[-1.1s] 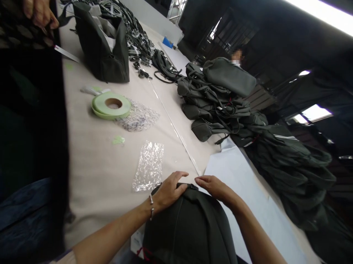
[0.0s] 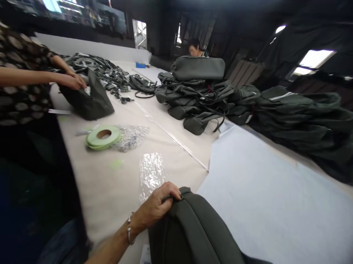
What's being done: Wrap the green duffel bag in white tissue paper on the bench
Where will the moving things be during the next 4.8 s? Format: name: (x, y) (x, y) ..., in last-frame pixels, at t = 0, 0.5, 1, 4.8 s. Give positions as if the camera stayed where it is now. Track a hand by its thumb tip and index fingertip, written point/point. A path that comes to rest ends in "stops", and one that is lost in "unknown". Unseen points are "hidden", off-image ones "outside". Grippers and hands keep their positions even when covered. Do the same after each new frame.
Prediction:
green duffel bag with white stripes: (193, 236) outside outside (169, 259)
left hand: (172, 199)/(180, 199) (175, 216)/(190, 209) (195, 220)/(196, 209) outside

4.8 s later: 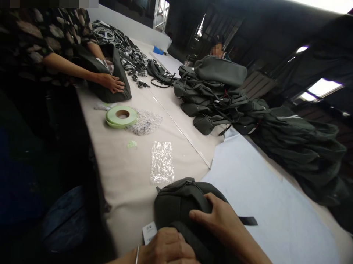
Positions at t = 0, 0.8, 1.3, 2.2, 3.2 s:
green duffel bag with white stripes: (190, 224) (195, 228) (207, 234) (203, 228) (200, 228)
left hand: outside (178, 190)/(183, 189) (191, 211)/(201, 200) (175, 189)/(181, 183) (171, 189)/(180, 187)
right hand: (196, 214)/(201, 205) (211, 213)/(205, 218) (190, 206)/(187, 212) (189, 210)/(188, 215) (190, 210)/(188, 218)

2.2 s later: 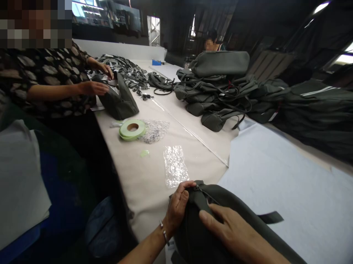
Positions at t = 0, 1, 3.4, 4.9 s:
green duffel bag with white stripes: (221, 231) (217, 231) (204, 221) outside
left hand: (187, 191)/(193, 185) (182, 192)/(193, 189) (199, 190)/(193, 188) outside
right hand: (201, 212)/(202, 217) (203, 211)/(204, 220) (244, 246)/(239, 244) outside

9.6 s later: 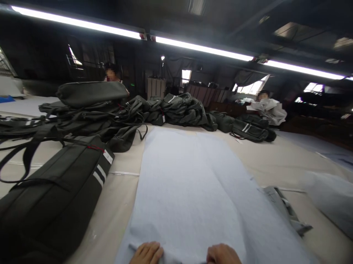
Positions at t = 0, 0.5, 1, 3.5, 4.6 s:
white tissue paper sheet: (188, 194) (186, 216) (180, 194) (180, 194) (179, 188)
right hand: (215, 256)/(210, 258) outside outside (238, 184)/(229, 181) (221, 177)/(219, 172)

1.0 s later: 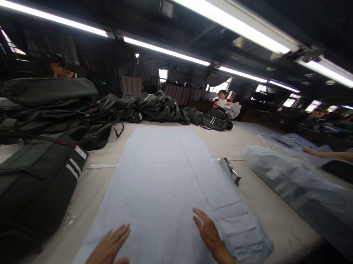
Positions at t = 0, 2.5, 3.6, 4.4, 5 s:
white tissue paper sheet: (160, 191) (160, 191) (159, 178) (156, 181) (156, 180)
right hand: (195, 218)/(192, 212) (195, 157)/(191, 158) (189, 158)/(188, 156) (182, 167)/(184, 161) (179, 162)/(177, 157)

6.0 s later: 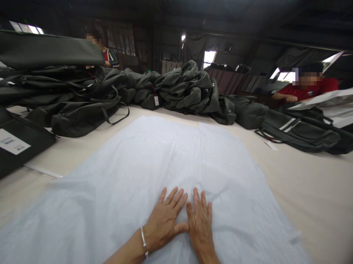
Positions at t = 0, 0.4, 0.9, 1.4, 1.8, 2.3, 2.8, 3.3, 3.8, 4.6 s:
left hand: (187, 225)/(188, 196) (171, 207)/(175, 206) (155, 187)/(156, 186) (156, 190)/(156, 191) (170, 209)/(176, 205) (183, 198)/(181, 197) (186, 196)/(183, 176) (187, 197)/(183, 176) (190, 199)/(182, 176) (188, 196)/(180, 174)
right hand: (186, 205)/(193, 191) (182, 206)/(189, 189) (194, 212)/(197, 196) (167, 212)/(174, 194) (178, 211)/(178, 195) (186, 208)/(190, 192) (183, 212)/(189, 195) (184, 214)/(188, 197) (191, 189)/(191, 176) (189, 179)/(192, 168)

